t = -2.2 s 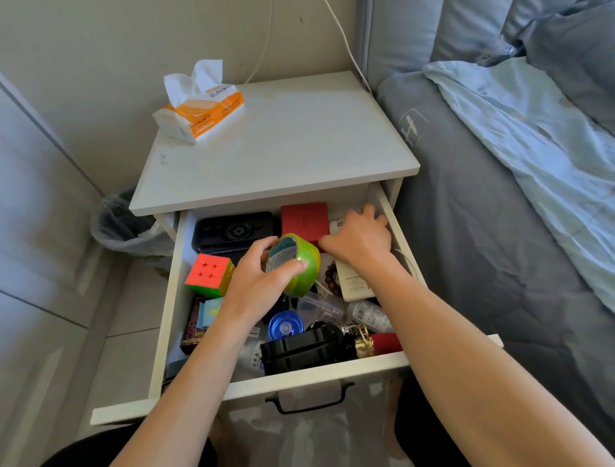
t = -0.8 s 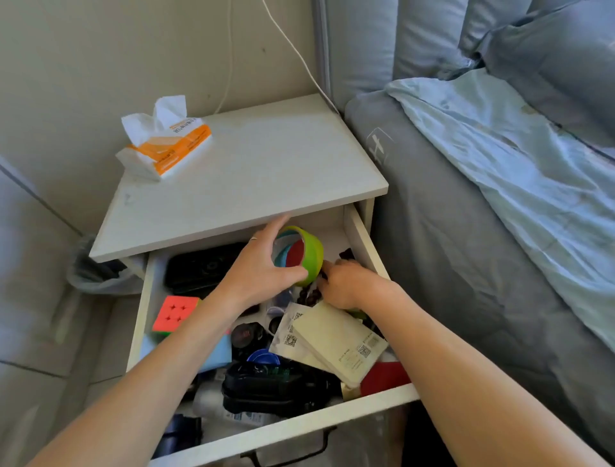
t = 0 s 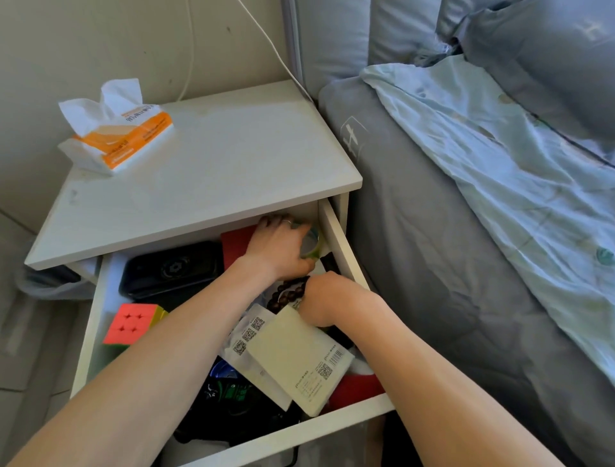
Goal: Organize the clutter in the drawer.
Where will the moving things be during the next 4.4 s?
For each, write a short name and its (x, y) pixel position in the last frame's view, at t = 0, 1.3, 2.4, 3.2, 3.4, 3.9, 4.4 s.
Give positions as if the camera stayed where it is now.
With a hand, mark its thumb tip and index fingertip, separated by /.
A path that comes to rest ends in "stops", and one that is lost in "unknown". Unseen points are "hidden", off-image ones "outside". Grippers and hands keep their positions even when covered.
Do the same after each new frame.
green tape roll: (309, 242) (297, 238) stops
green packet: hidden (313, 306) (320, 313) (301, 317) stops
left hand: (315, 256)/(310, 219) (295, 263)/(286, 255) (324, 285)/(323, 276) (338, 271)/(324, 279) (338, 269)/(325, 278) (335, 275)/(333, 272) (343, 264)/(338, 266)
right hand: (308, 302)/(315, 305) (327, 263)/(340, 215) (342, 275)/(353, 255) (339, 298)/(341, 267) (343, 297)/(342, 270) (343, 296)/(344, 272) (338, 288)/(343, 271)

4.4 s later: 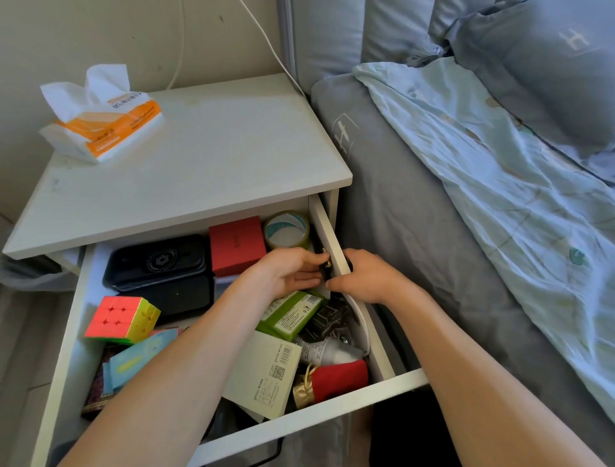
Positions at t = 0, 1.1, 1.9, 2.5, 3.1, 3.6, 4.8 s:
slim black stick: (322, 262) (308, 239) (308, 228) (306, 217) hidden hidden (315, 262)
green packet: (290, 315) (290, 315) (290, 315) (290, 315) (290, 315) (290, 315) (273, 320)
black plastic packet: (327, 319) (327, 319) (327, 319) (327, 319) (327, 319) (327, 319) (319, 333)
left hand: (331, 260)/(326, 261) (322, 253)/(321, 252) (290, 242)/(294, 239) (289, 242)/(295, 238) (289, 243)/(294, 240) (278, 249)/(290, 241) (269, 322)/(279, 297)
right hand: (326, 283)/(331, 266) (321, 267)/(322, 268) (331, 253)/(326, 240) (319, 269)/(313, 220) (314, 257)/(320, 230) (316, 263)/(321, 236) (351, 332)/(310, 300)

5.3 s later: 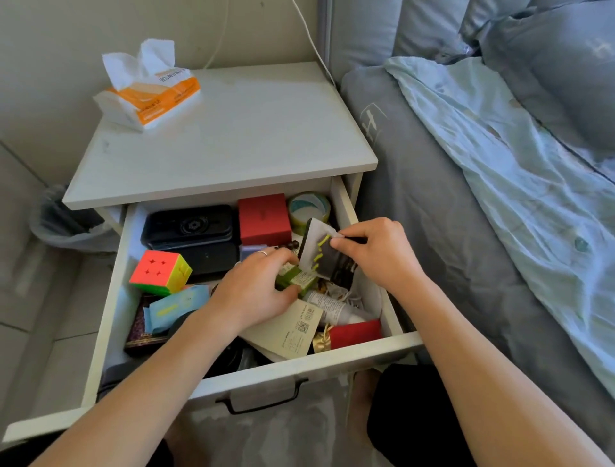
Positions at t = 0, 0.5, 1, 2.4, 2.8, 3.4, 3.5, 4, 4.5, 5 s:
multicolored Rubik's cube: (160, 272) (160, 272) (160, 272) (160, 272) (160, 272) (160, 272) (160, 272) (160, 272) (169, 273) (129, 265)
cream paper tags: (288, 329) (271, 319) (268, 280) (309, 274) stops
green packet: (297, 277) (282, 263) (282, 263) hidden hidden hidden hidden hidden hidden hidden
black plastic packet: (325, 252) (294, 268) (294, 268) (328, 223) (314, 240) (312, 241) (311, 243) (317, 248) (323, 253) (323, 253)
black wristwatch: hidden hidden hidden (256, 253) (304, 209) (313, 206) stops
light blue packet: (177, 308) (177, 308) (177, 308) (177, 308) (177, 308) (177, 308) (177, 308) (177, 308) (177, 308) (149, 310)
left hand: (302, 285)/(300, 260) (226, 279)/(252, 275) (185, 308)/(211, 296) (254, 227)/(263, 239) (304, 210)/(307, 200) (309, 200)/(299, 204) (304, 201)/(301, 206) (272, 224)/(278, 223) (146, 298)/(169, 237) (139, 285)/(121, 236)
right hand: (335, 235)/(332, 236) (280, 303)/(287, 287) (273, 315)/(264, 251) (315, 225)/(322, 212) (312, 252)/(311, 251) (317, 254)/(314, 248) (319, 255)/(313, 247) (303, 247)/(289, 240) (228, 270)/(224, 262) (174, 309)/(181, 287)

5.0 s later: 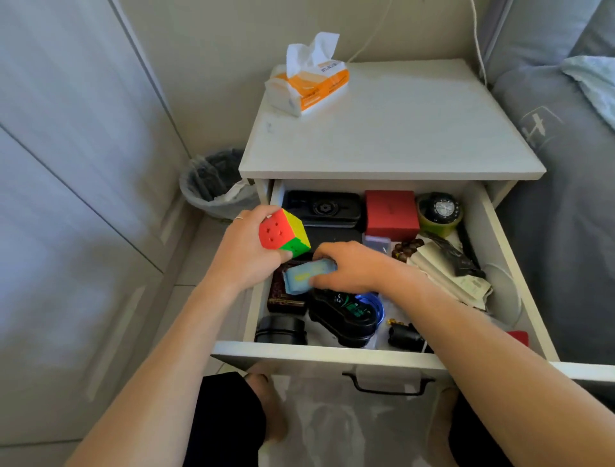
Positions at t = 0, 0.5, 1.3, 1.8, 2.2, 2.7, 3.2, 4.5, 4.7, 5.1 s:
multicolored Rubik's cube: (284, 233) (314, 232) (271, 231) (265, 230) (302, 241) (299, 259) (298, 265) (287, 256) (294, 266) (296, 269)
small pink cube: hidden (328, 280) (328, 280) (328, 280) (328, 280) (328, 280) (328, 269) stops
light blue packet: (307, 275) (394, 270) (400, 261) stops
dark purple patterned box: (285, 292) (285, 292) (285, 298) (297, 279) (402, 286) (426, 290) (449, 294) stops
left hand: (290, 253)/(282, 207) (320, 249)/(315, 204) (278, 248)/(269, 204) (275, 246)/(260, 203) (301, 259)/(306, 219) (289, 267)/(302, 234) (289, 269)/(300, 246) (284, 273)/(296, 235) (292, 273)/(300, 248) (285, 272)/(294, 246)
right hand: (312, 280)/(315, 262) (406, 256)/(408, 244) (301, 300)/(308, 273) (297, 271)/(300, 255) (405, 248)/(386, 243) (368, 262)/(358, 256) (324, 273)/(335, 256) (331, 315)/(315, 313) (327, 280)/(320, 276) (329, 275)/(335, 250)

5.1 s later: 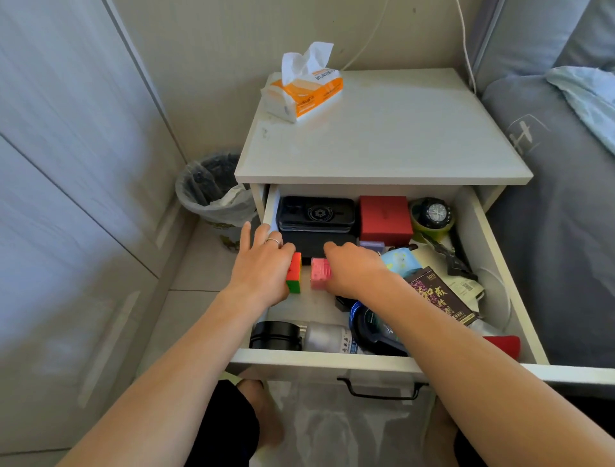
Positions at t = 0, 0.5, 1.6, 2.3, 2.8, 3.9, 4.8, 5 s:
black oval plastic case: (378, 333) (378, 333) (390, 338) (294, 251) (303, 239) (387, 242) (403, 293) (409, 293)
black oval plastic case: (275, 336) (275, 336) (275, 336) (275, 336) (275, 336) (275, 336) (331, 324) (317, 310)
white spray bottle: (330, 339) (330, 339) (330, 339) (330, 339) (325, 329) (442, 316) (418, 313) (418, 313)
small clear plastic case: hidden hidden hidden hidden hidden (433, 254) (407, 248) (407, 248)
left hand: (280, 276)/(289, 249) (289, 280)/(289, 251) (316, 310)/(319, 303) (293, 255)/(277, 232) (309, 248)/(295, 227) (359, 242)/(340, 232) (334, 343)/(332, 314) (315, 321)/(327, 301)
right hand: (324, 278)/(330, 253) (320, 273)/(326, 252) (370, 338)/(365, 302) (323, 339)/(318, 311) (326, 308)/(317, 292) (431, 257)/(455, 268) (368, 286)/(368, 261) (367, 290)/(367, 264)

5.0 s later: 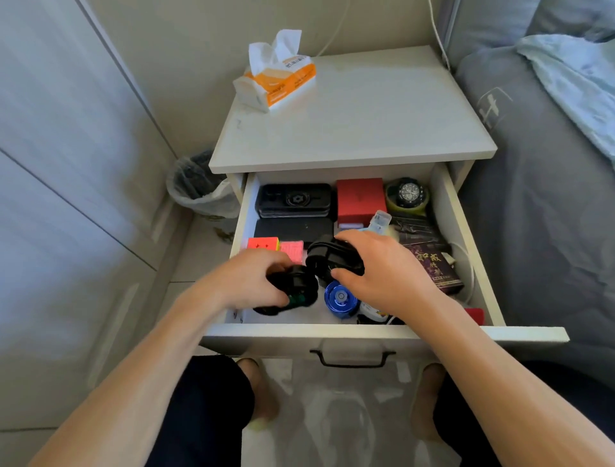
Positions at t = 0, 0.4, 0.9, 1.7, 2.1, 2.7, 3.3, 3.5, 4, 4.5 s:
dark purple patterned box: (434, 267) (434, 267) (434, 267) (434, 267) (434, 267) (414, 257) (356, 231) (335, 216) (288, 230) (273, 262)
black oval plastic case: (334, 260) (301, 261) (291, 280) (279, 297) stops
black oval plastic case: (288, 289) (269, 291) (276, 314) stops
left hand: (285, 299)/(296, 280) (260, 306)/(278, 285) (280, 313)/(279, 296) (270, 291)/(275, 286) (312, 277)/(318, 256) (354, 255)/(363, 255) (349, 222)/(332, 199) (330, 221)/(310, 208) (279, 237)/(254, 239) (242, 253)/(253, 245)
right hand: (331, 267)/(332, 243) (292, 265)/(303, 245) (295, 291)/(281, 265) (303, 297)/(301, 296) (333, 259)/(330, 264) (403, 278)/(426, 247) (387, 243)/(391, 211) (409, 233)/(405, 216) (300, 237)/(312, 234) (292, 271)/(286, 255)

